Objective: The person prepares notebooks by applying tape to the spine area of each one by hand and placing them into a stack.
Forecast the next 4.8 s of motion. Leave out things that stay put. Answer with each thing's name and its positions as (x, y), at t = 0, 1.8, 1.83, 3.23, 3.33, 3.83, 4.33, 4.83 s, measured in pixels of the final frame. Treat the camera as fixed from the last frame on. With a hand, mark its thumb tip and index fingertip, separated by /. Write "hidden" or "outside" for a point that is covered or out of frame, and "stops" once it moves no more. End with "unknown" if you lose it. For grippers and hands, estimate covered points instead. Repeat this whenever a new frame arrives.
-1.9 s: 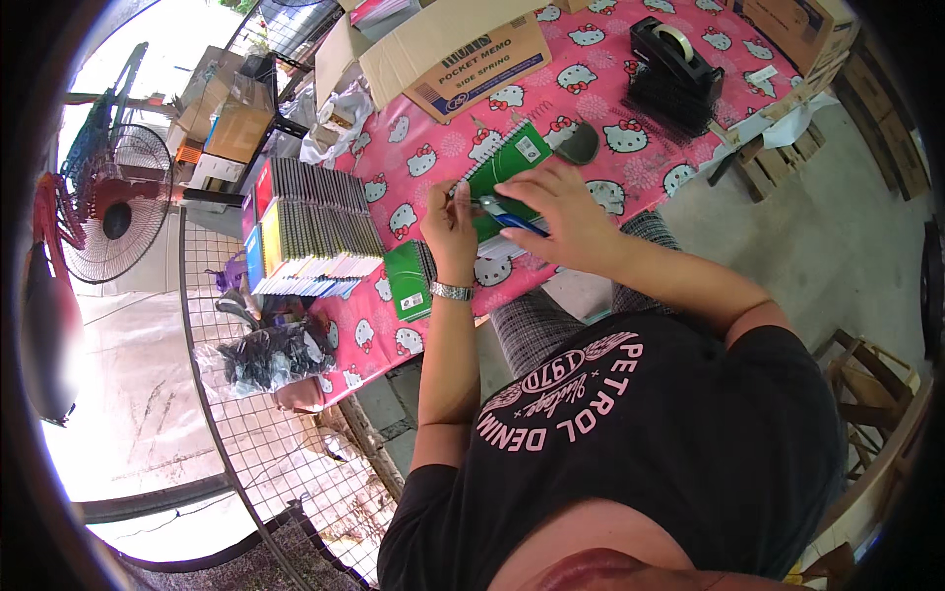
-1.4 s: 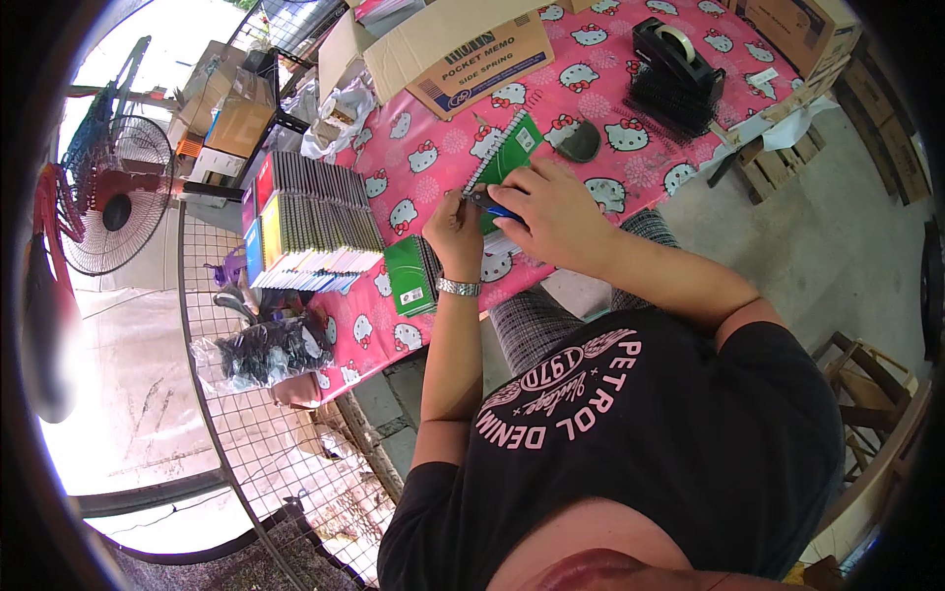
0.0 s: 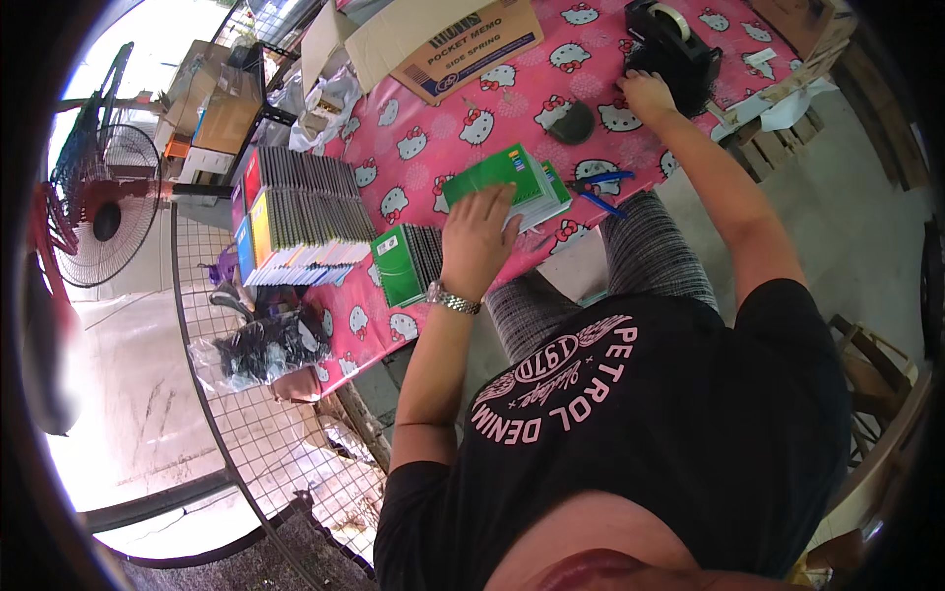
dark green rubber pad: (571, 123) (571, 123) (571, 123) (574, 128) (570, 125) (526, 139) (510, 116) (475, 137)
green pocket notebook: (495, 183) (506, 179) (507, 179) (508, 173) (509, 172) (510, 177) (505, 175) (503, 145)
black spiral coil: hidden (532, 156) (533, 155) (566, 145) (572, 139) (567, 152) (536, 150) (503, 135)
left hand: (503, 214)/(505, 194) (503, 172)/(498, 157) (503, 172)/(498, 156) (516, 171)/(502, 155) (509, 169)/(491, 155) (528, 174)/(500, 155) (501, 174)/(474, 156) (480, 171)/(461, 164)
right hand: (630, 93)/(626, 88) (539, 147)/(508, 146) (539, 148)/(508, 147) (546, 117)/(554, 97) (558, 131)/(568, 102) (546, 149)/(526, 141) (524, 121)/(495, 126) (500, 124)/(488, 135)

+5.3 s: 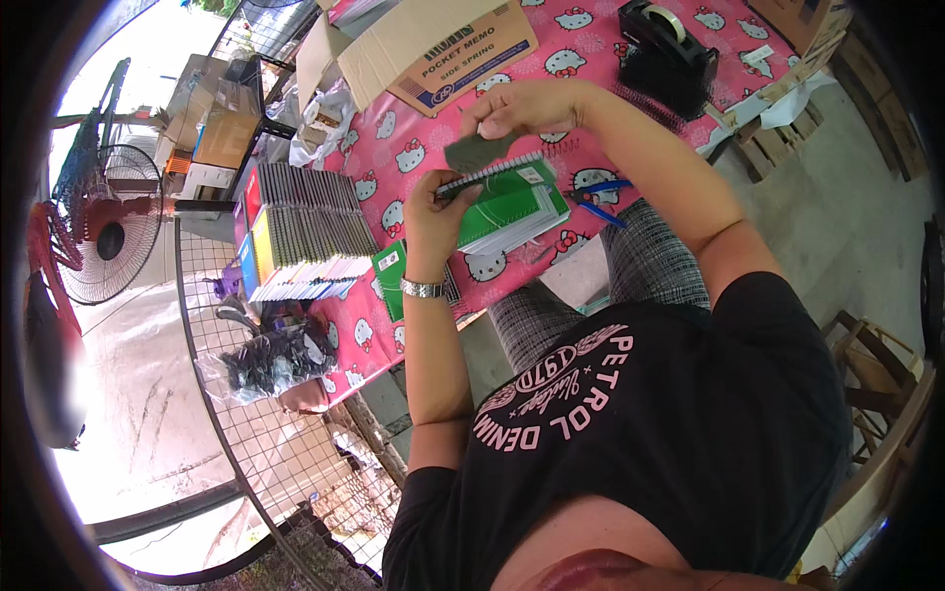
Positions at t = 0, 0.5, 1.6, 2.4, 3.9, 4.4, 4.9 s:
blue-handled cutting pliers: (591, 198) (590, 203) (473, 216) (606, 197) stops
dark green rubber pad: (475, 152) (558, 144) (558, 144) (558, 144) hidden (551, 150) (539, 137)
green pocket notebook: (499, 183) (496, 157) (460, 159) (403, 271) (399, 278) stops
green pocket notebook: (506, 211) (506, 211) (506, 211) (506, 211) (499, 186) (507, 173) (513, 188)
black spiral coil: (502, 165) (492, 136) (451, 154) (419, 267) stops
black spiral coil: hidden hidden hidden hidden (520, 162) (551, 163) (539, 174)
left hand: (476, 190)/(460, 180) (454, 182)/(452, 178) (441, 205)/(432, 191) (400, 269)/(381, 248) (508, 178)/(497, 161) (507, 184)/(493, 172) (517, 192)/(491, 174)
right hand: (481, 155)/(474, 155) (588, 209)/(585, 170) (475, 233)/(461, 200) (614, 127)/(621, 108) (521, 165)/(507, 149) (564, 162)/(551, 150) (521, 155)/(515, 154)

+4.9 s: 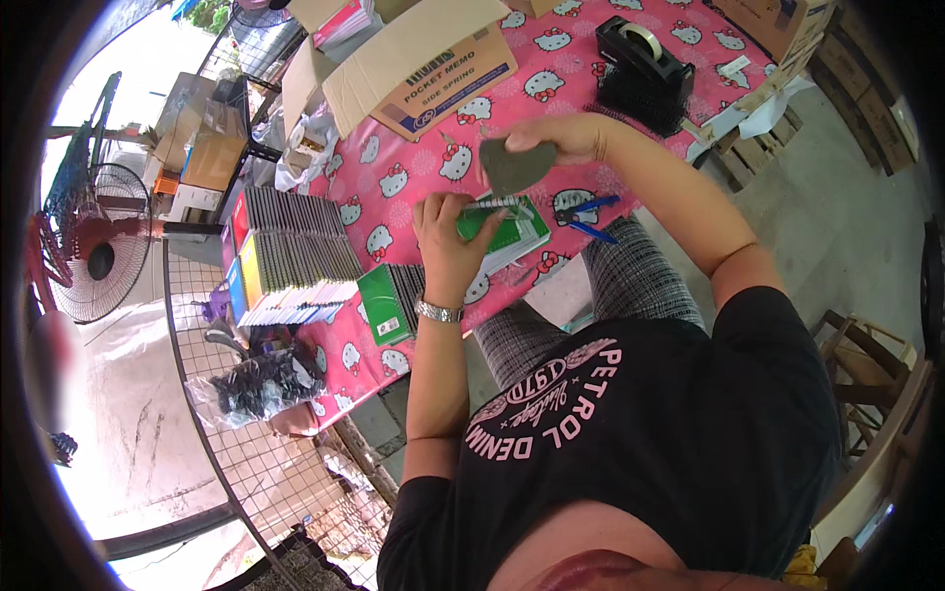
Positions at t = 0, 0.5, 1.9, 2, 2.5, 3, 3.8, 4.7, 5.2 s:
blue-handled cutting pliers: (582, 217) (582, 217) (571, 195) (561, 191) (476, 254) (466, 248) (479, 317) (419, 325) (564, 199)
dark green rubber pad: (515, 164) (501, 183) (547, 158) stops
green pocket notebook: (487, 220) (483, 223) (475, 200) (472, 202) (472, 195) (472, 192) (347, 284) (341, 313) (376, 306)
black spiral coil: (517, 199) (511, 203) (477, 174) (476, 177) (478, 166) (473, 172) (334, 279) (328, 313) (395, 297)
left hand: (496, 218)/(470, 201) (494, 218)/(467, 202) (453, 207)/(440, 202) (454, 208)/(438, 201) (450, 208)/(436, 202) (447, 221)/(439, 204) (355, 302)/(357, 299) (342, 335)/(353, 337) (375, 327)/(368, 326)
right hand: (498, 182)/(493, 181) (480, 184)/(485, 187) (581, 213)/(579, 169) (570, 217)/(569, 168) (507, 269)/(487, 217) (493, 260)/(474, 213) (477, 306)/(475, 312) (430, 338)/(407, 313) (565, 215)/(555, 181)

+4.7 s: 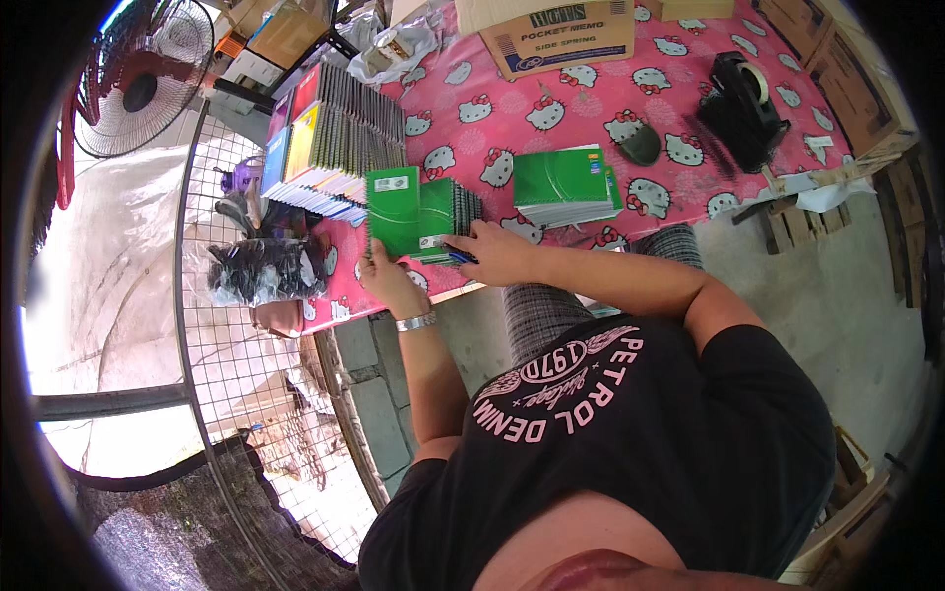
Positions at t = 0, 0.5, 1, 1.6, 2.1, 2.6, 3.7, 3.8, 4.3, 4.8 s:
blue-handled cutting pliers: (459, 254) (646, 185) (652, 195) stops
dark green rubber pad: (639, 145) (639, 145) (639, 145) (639, 145) (639, 145) (639, 145) (639, 145) (639, 145) (639, 145) (620, 134)
green pocket notebook: (393, 210) (431, 216) stops
green pocket notebook: (560, 176) (560, 176) (560, 176) (561, 144) (557, 167) (557, 161) (564, 169) (564, 168) (562, 167) (570, 169)
black spiral coil: (368, 211) (441, 219) (441, 219) hidden hidden hidden hidden hidden hidden hidden
black spiral coil: hidden hidden hidden (664, 118) (656, 144) (659, 148) (593, 159) (590, 159) (594, 171) (620, 171)
left hand: (372, 239)/(382, 246) (405, 244)/(397, 241) (420, 227)/(396, 222) (553, 170)/(559, 151) (568, 205)/(579, 181) (559, 188)/(571, 167) (574, 174)/(578, 157) (573, 172)/(577, 154) (581, 185)/(579, 166) (579, 176)/(560, 155)
right hand: (465, 271)/(448, 239) (638, 200)/(641, 166) (694, 139)/(697, 131) (653, 127)/(650, 110) (645, 152)/(643, 134) (646, 158)/(644, 142) (609, 166)/(594, 148) (607, 171)/(593, 153) (597, 175)/(593, 147) (614, 128)/(589, 126)

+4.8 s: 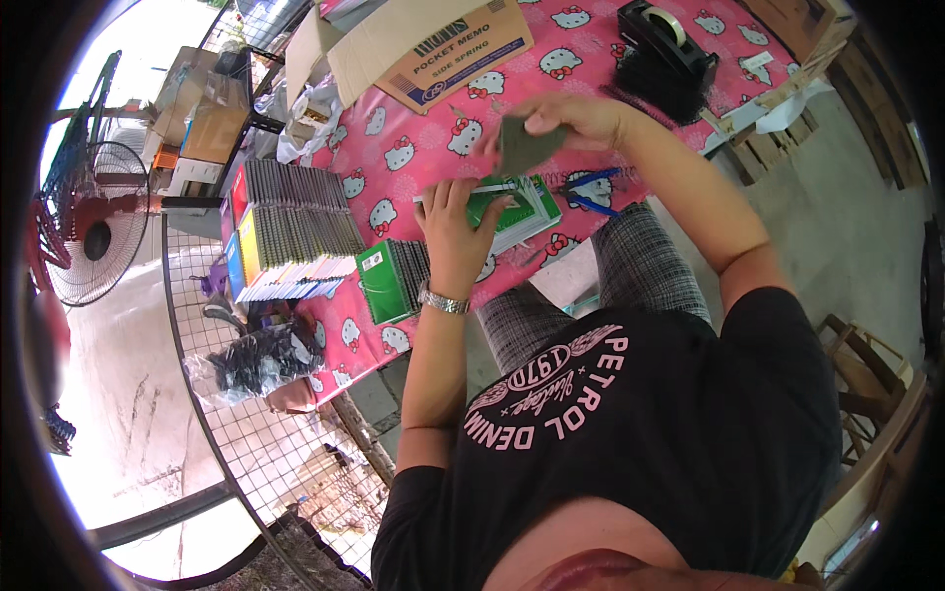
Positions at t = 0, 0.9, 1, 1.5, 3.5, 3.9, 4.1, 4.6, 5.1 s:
dark green rubber pad: (527, 145) (488, 164) (480, 147) (578, 121) stops
green pocket notebook: (487, 199) (497, 195) (492, 196) (491, 168) (503, 112) stops
green pocket notebook: hidden hidden hidden (501, 214) (486, 199) (483, 198) (485, 192) stops
black spiral coil: (543, 180) (516, 178) (507, 181) (484, 148) hidden hidden hidden hidden hidden
black spiral coil: hidden hidden hidden hidden hidden (580, 117) (531, 170) (529, 171) (543, 185)
left hand: (502, 200)/(477, 186) (477, 199)/(456, 183) (477, 199)/(455, 183) (453, 193)/(444, 189) (502, 238)/(503, 211) (492, 229)/(504, 202) (483, 206)/(489, 185) (502, 191)/(499, 173) (519, 197)/(508, 175)
right hand: (519, 141)/(499, 144) (492, 168)/(475, 167) (488, 157)/(462, 163) (580, 185)/(573, 142) (628, 103)/(626, 95) (581, 125)/(568, 109) (538, 180)/(520, 166) (542, 180)/(527, 169) (531, 153)/(526, 129)

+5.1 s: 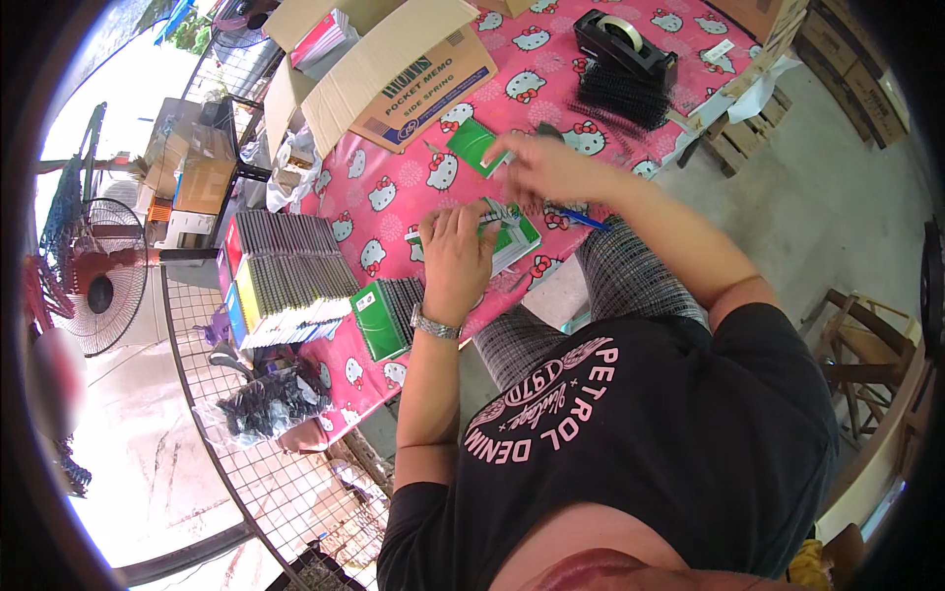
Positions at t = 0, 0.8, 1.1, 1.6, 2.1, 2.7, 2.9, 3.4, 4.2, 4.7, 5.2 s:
blue-handled cutting pliers: (580, 217) (580, 217) (580, 217) (580, 217) (573, 206) (531, 250) (495, 263) (464, 254) (574, 195) (574, 195) hidden
dark green rubber pad: (548, 133) (504, 174) (494, 183) (469, 165) (571, 136) stops
green pocket notebook: (470, 225) (479, 228) (480, 226) (474, 223) (476, 202) (476, 199) (476, 196) (480, 192) (469, 140) stops
green pocket notebook: hidden hidden hidden hidden (481, 242) (481, 242) (481, 242) (481, 242) (481, 242) (464, 228) (460, 235)
black spiral coil: (520, 210) (521, 208) (509, 208) (483, 203) (466, 195) (463, 188) (467, 182) (468, 188) hidden hidden hidden
black spiral coil: hidden hidden hidden hidden hidden hidden hidden hidden hidden (591, 92) (527, 169)
left hand: (497, 225)/(484, 205) (497, 222)/(469, 208) (488, 225)/(465, 205) (453, 223)/(441, 209) (447, 223)/(437, 218) (447, 220)/(436, 216) (443, 218)/(434, 215) (446, 234)/(441, 220) (446, 176)/(435, 167) (487, 251)/(489, 230) (484, 246)/(485, 233)
right hand: (505, 180)/(499, 157) (512, 191)/(478, 190) (506, 195)/(477, 184) (494, 186)/(475, 168) (575, 232)/(568, 194) (541, 258)/(518, 213) (514, 275)/(489, 227) (484, 268)/(464, 230) (578, 162)/(580, 147) (590, 106)/(582, 92) (525, 187)/(511, 172)

